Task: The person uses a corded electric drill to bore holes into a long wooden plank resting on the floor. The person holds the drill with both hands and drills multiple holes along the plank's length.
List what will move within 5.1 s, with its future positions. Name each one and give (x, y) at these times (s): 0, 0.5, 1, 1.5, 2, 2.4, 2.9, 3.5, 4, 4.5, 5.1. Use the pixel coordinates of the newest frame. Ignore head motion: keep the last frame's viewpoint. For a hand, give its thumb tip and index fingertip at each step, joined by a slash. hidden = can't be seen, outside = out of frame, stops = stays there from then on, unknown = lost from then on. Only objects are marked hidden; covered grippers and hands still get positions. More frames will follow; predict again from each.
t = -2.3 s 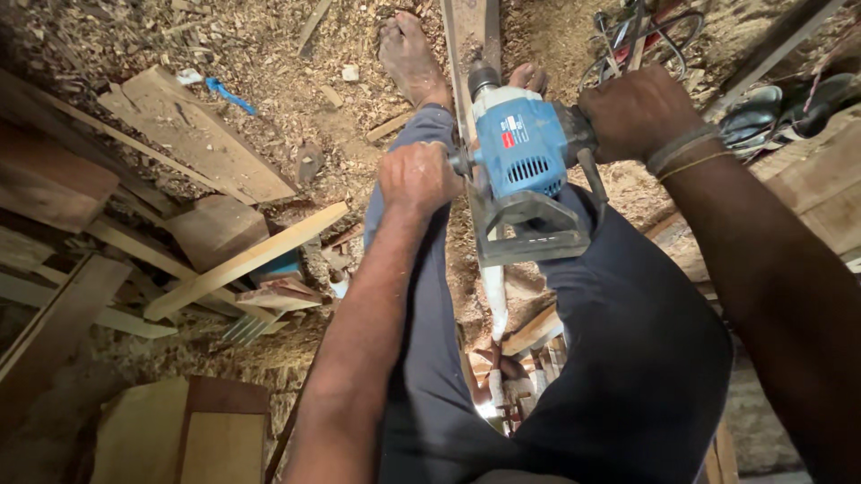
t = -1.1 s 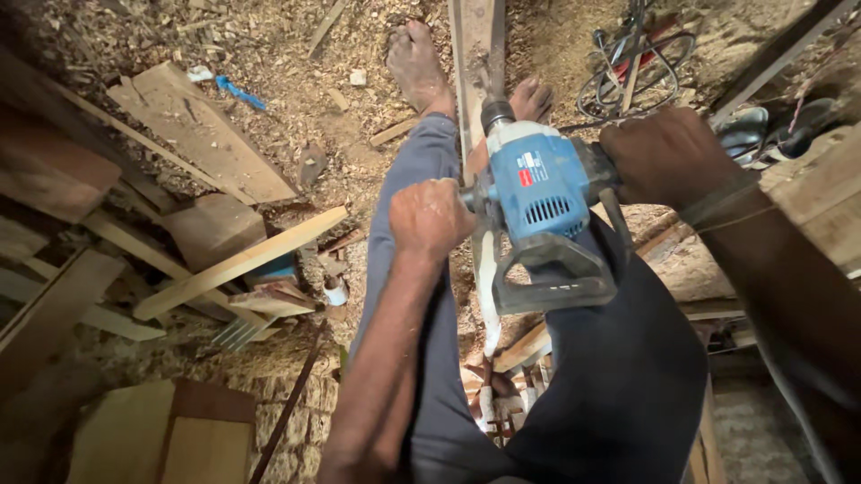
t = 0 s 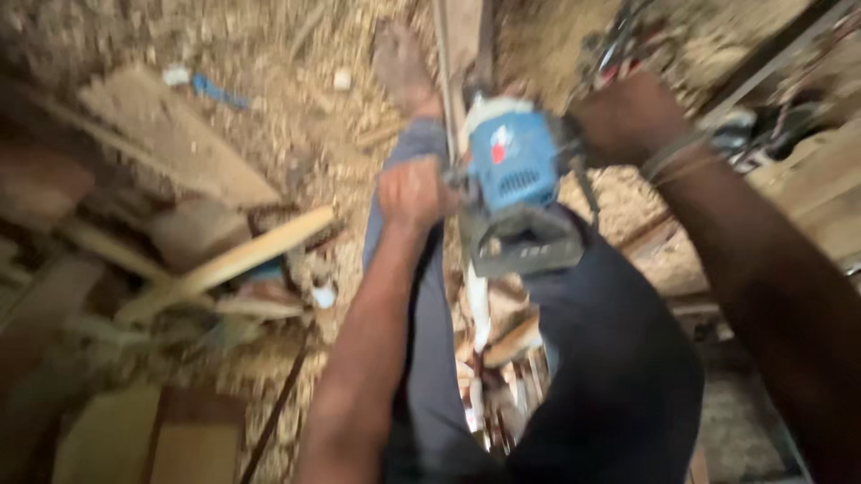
blue corded electric drill: (513, 161) (522, 163) (516, 163) (521, 155) (524, 148) (521, 154) (527, 180) (537, 180) (520, 161) (509, 162) (512, 166)
left hand: (458, 173)/(446, 171) (454, 180)/(443, 176) (451, 176)/(442, 175) (451, 178)/(442, 175) (462, 171)/(442, 172) (449, 174)/(437, 172) (449, 187)/(435, 187) (447, 188)/(436, 187) (444, 182)/(431, 176) (434, 174)/(420, 169) (432, 181)/(420, 181)
right hand: (584, 143)/(604, 127) (584, 140)/(602, 128) (589, 144)/(610, 132) (590, 144)/(606, 127) (597, 151)/(607, 131) (584, 145)/(607, 126) (589, 166)/(603, 142) (590, 177)/(597, 143) (600, 156)/(594, 136) (591, 157)/(590, 130) (588, 157)/(586, 131)

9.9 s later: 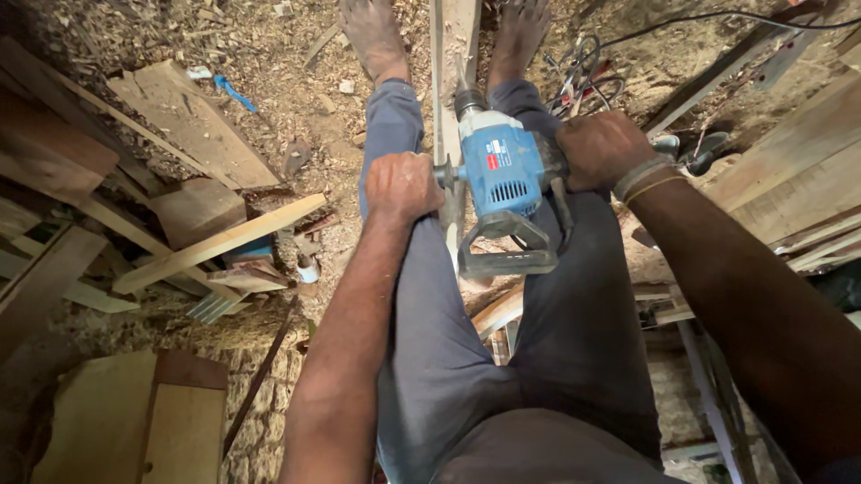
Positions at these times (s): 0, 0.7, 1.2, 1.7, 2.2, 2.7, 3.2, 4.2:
left hand: (425, 186)/(421, 180) (425, 181)/(423, 180) (425, 184)/(424, 180) (430, 167)/(421, 166) (424, 176)/(419, 173) (421, 168)/(414, 169) (439, 159)/(414, 160) (430, 171)/(412, 172)
right hand: (571, 175)/(574, 146) (570, 177)/(576, 147) (569, 178)/(576, 146) (575, 148)/(578, 127) (571, 165)/(575, 141) (573, 169)/(573, 145) (563, 180)/(570, 155) (568, 178)/(571, 154)

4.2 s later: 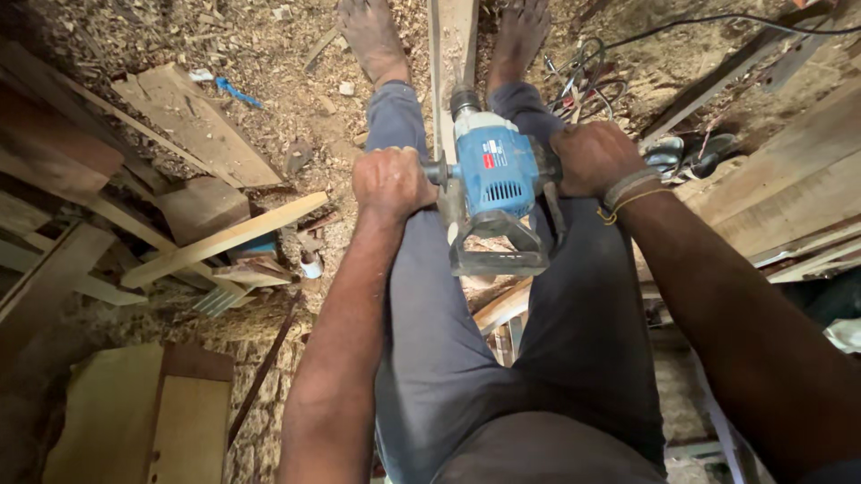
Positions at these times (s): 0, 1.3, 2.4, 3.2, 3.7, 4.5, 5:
blue corded electric drill: (496, 171) (500, 167) (503, 145) (525, 176) (518, 146) (510, 159) (509, 156)
left hand: (427, 173)/(409, 175) (425, 165)/(412, 168) (424, 161)/(418, 165) (439, 187)/(430, 179) (429, 172)/(418, 160) (437, 172)/(427, 166) (436, 172)/(426, 164)
right hand: (565, 180)/(568, 155) (568, 180)/(570, 153) (576, 150)/(577, 126) (585, 166)/(598, 135) (569, 171)/(590, 143) (584, 156)/(587, 137) (589, 157)/(594, 138)

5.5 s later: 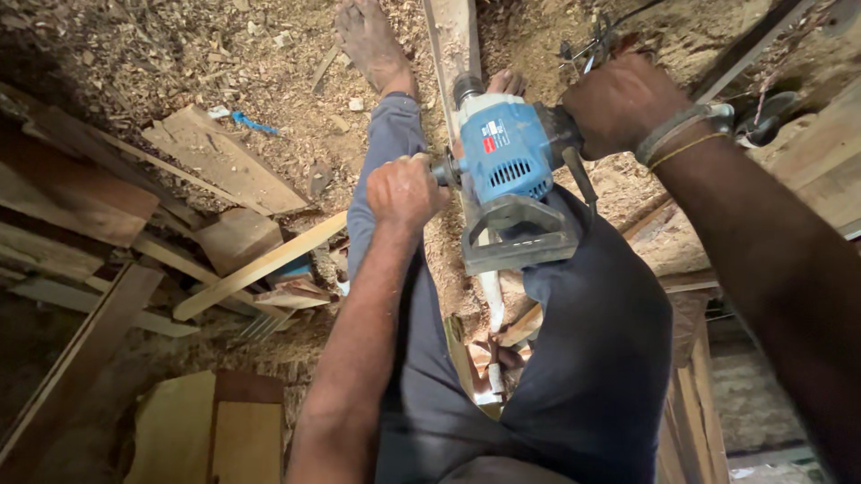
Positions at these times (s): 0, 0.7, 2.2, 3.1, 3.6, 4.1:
blue corded electric drill: (506, 153) (504, 141) (502, 141) (507, 151) (510, 136) (518, 145)
right hand: (592, 140)/(597, 124) (589, 133)/(592, 111) (584, 140)/(592, 120) (596, 137)/(603, 120) (586, 121)/(591, 104) (590, 137)/(595, 111)

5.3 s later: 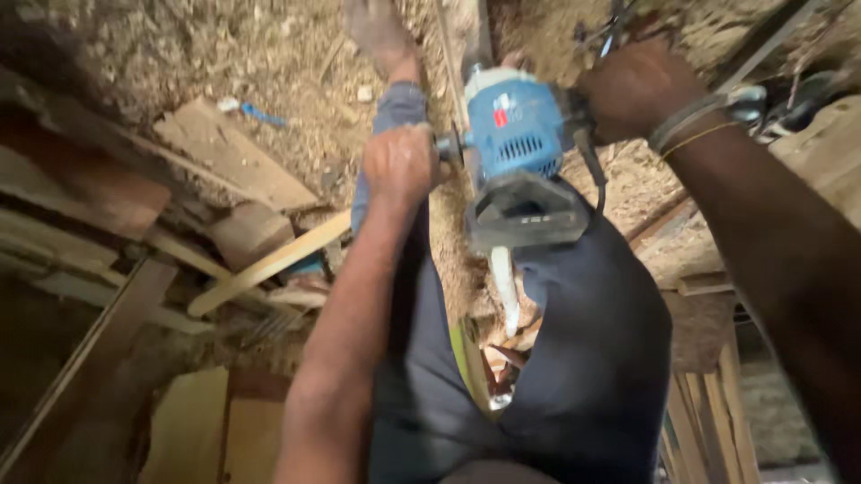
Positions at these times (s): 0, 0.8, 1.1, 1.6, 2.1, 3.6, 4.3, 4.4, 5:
right hand: (598, 135)/(604, 101) (606, 120)/(615, 101) (608, 120)/(616, 102) (605, 121)/(615, 100) (596, 117)/(605, 86) (612, 120)/(617, 101) stops

